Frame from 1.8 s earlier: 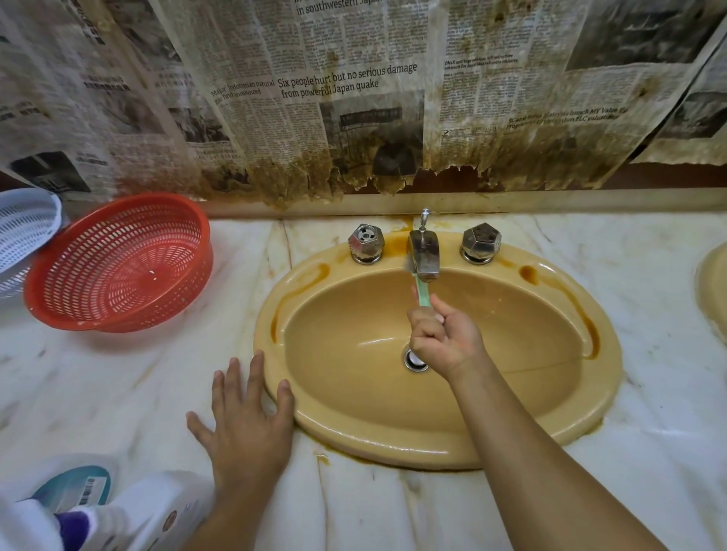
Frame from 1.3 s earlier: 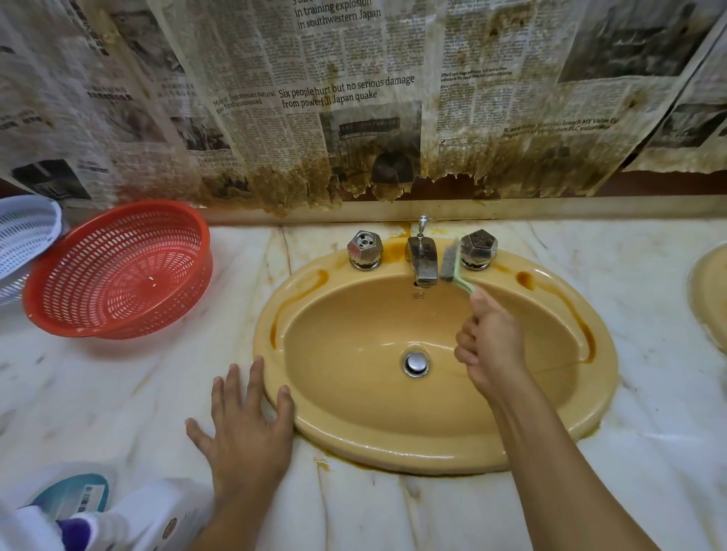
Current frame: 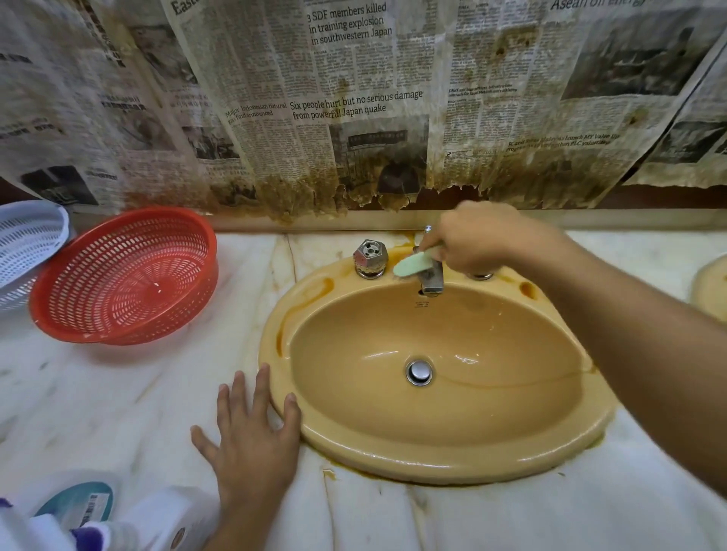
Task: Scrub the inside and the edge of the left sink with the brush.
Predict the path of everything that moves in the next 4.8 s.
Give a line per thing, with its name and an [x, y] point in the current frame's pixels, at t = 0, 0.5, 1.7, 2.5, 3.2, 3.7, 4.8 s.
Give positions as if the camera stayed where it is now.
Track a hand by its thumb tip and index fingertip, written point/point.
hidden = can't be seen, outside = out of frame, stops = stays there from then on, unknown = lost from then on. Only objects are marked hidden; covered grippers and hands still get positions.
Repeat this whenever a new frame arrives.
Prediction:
light green scrub brush: [417, 262] [412, 259] [458, 238] [425, 238] [424, 276] [395, 274] [396, 276]
left hand: [286, 397]/[261, 366] [285, 398]/[261, 364] [285, 397]/[262, 364] [285, 398]/[260, 365] [285, 400]/[263, 367] [289, 394]/[271, 358] [285, 388]/[268, 350]
right hand: [434, 247]/[417, 251] [418, 237]/[412, 247] [488, 229]/[493, 239] [450, 239]/[434, 231] [434, 314]/[436, 282] [395, 293]/[407, 276] [392, 301]/[391, 280]

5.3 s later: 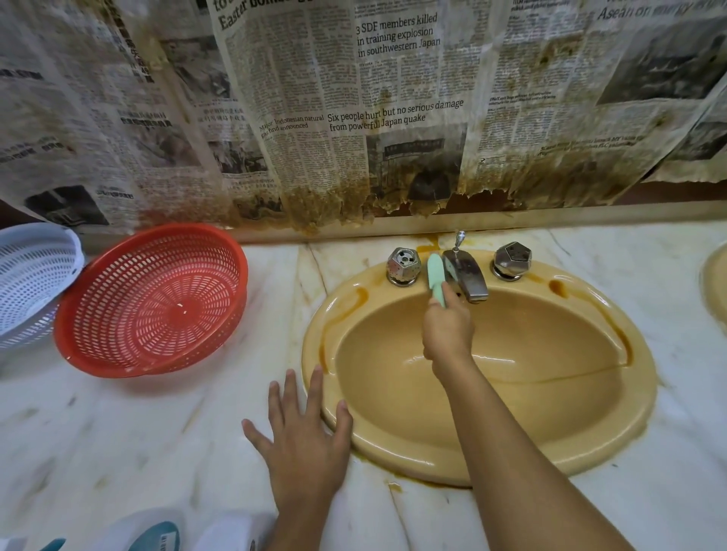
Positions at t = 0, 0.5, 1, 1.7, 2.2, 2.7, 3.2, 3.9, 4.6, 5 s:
light green scrub brush: [436, 278] [427, 271] [427, 284] [432, 257] [429, 254] [416, 252] [405, 262] [388, 275] [431, 278] [424, 280]
right hand: [433, 301]/[438, 280] [437, 300]/[420, 283] [444, 308]/[427, 283] [431, 285]/[436, 265] [427, 281]/[430, 267] [430, 261]/[427, 250] [421, 270]/[412, 258] [406, 290]/[398, 266] [445, 300]/[443, 285] [427, 300]/[421, 292]

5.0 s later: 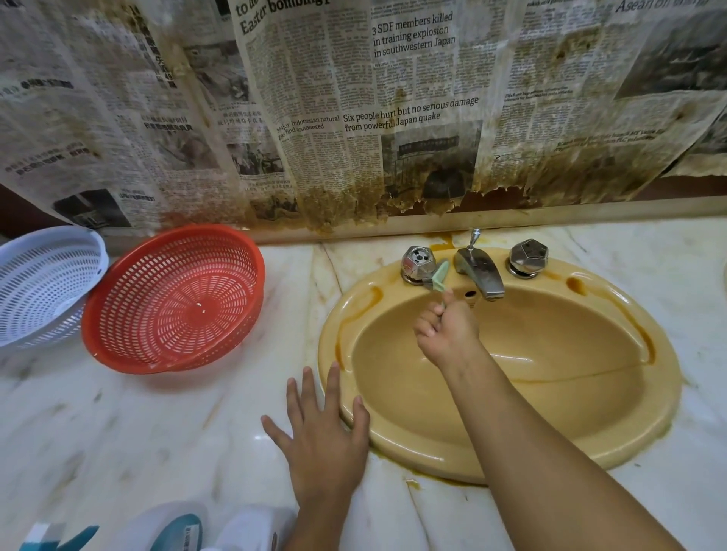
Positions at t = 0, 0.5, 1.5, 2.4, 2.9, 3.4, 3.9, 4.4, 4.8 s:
light green scrub brush: [440, 277] [443, 269] [405, 252] [429, 223] [403, 283] [410, 296] [396, 286] [386, 286] [395, 278]
right hand: [442, 297]/[436, 290] [442, 292]/[436, 281] [436, 240]/[420, 241] [449, 219]/[437, 213] [413, 297]/[411, 283] [416, 318]/[419, 295] [403, 296]/[405, 283] [396, 300]/[392, 285] [407, 287]/[400, 279]

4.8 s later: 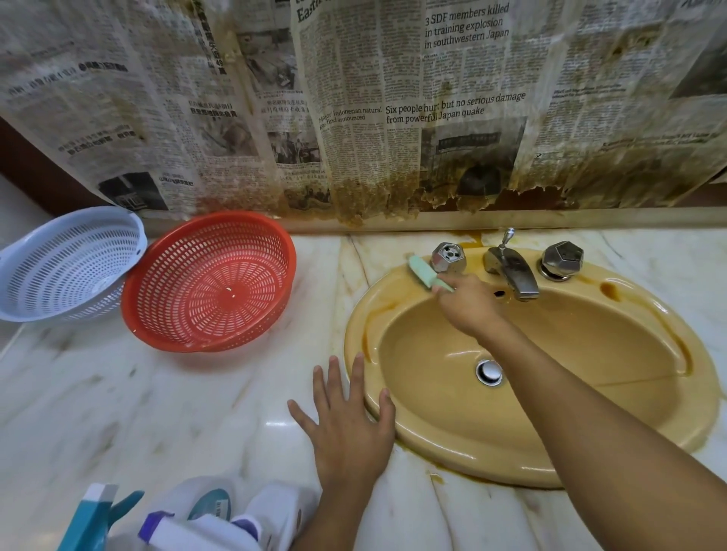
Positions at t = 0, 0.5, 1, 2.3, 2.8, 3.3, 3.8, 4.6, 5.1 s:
light green scrub brush: [426, 274] [407, 304] [446, 291] [398, 306] [386, 317] [388, 307] [389, 312] [379, 348] [382, 369]
left hand: [383, 391]/[356, 356] [380, 391]/[350, 355] [374, 392]/[349, 356] [375, 400]/[350, 363] [374, 398]/[349, 361] [374, 398]/[348, 363] [369, 397]/[344, 366] stops
right hand: [438, 284]/[431, 275] [419, 318]/[415, 303] [456, 305]/[453, 291] [411, 314]/[403, 309] [403, 323]/[391, 316] [405, 312]/[396, 307] [406, 320]/[397, 308] [396, 357]/[384, 344] [401, 381]/[388, 364]

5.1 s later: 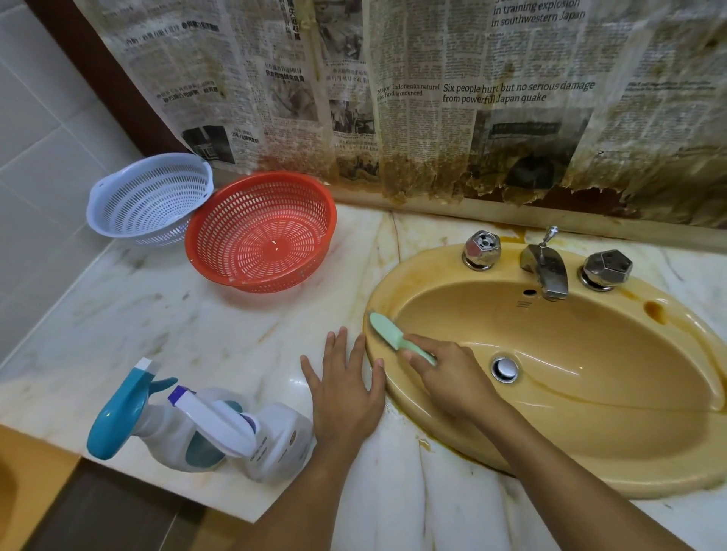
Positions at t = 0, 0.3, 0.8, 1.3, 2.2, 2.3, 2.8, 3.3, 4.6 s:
light green scrub brush: [393, 335] [466, 269] [452, 262] [405, 274] [422, 329] [409, 352] [392, 363] [351, 321] [398, 375]
left hand: [377, 358]/[359, 332] [375, 359]/[358, 332] [375, 358]/[359, 332] [375, 359]/[359, 332] [364, 369]/[359, 338] [362, 369]/[361, 340] [358, 375]/[361, 346] [329, 394]/[314, 337] [363, 402]/[350, 365]
right hand: [408, 349]/[400, 332] [476, 282]/[473, 271] [461, 275]/[456, 270] [417, 283]/[410, 280] [438, 350]/[422, 340] [425, 376]/[406, 368] [405, 388]/[383, 378] [356, 336]/[362, 315] [408, 397]/[404, 373]

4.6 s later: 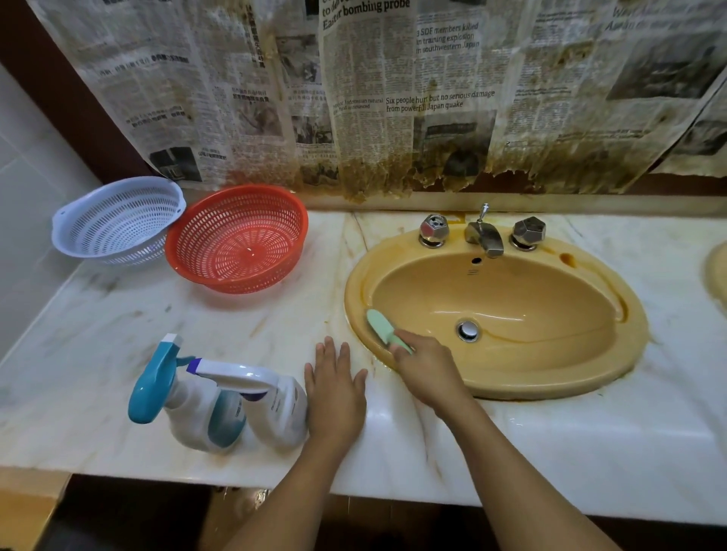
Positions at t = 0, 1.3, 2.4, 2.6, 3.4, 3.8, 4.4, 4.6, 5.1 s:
light green scrub brush: [385, 331] [354, 343] [442, 400] [435, 396] [385, 341] [464, 384] [497, 395] [415, 377] [479, 395]
left hand: [357, 366]/[340, 339] [359, 379]/[334, 347] stops
right hand: [397, 344]/[390, 330] [368, 362]/[364, 341] [465, 422]/[453, 397] [459, 416]/[448, 386] [396, 351]/[386, 350] [483, 405]/[475, 387] [509, 421]/[508, 401] [425, 396]/[425, 373] [489, 419]/[489, 396]

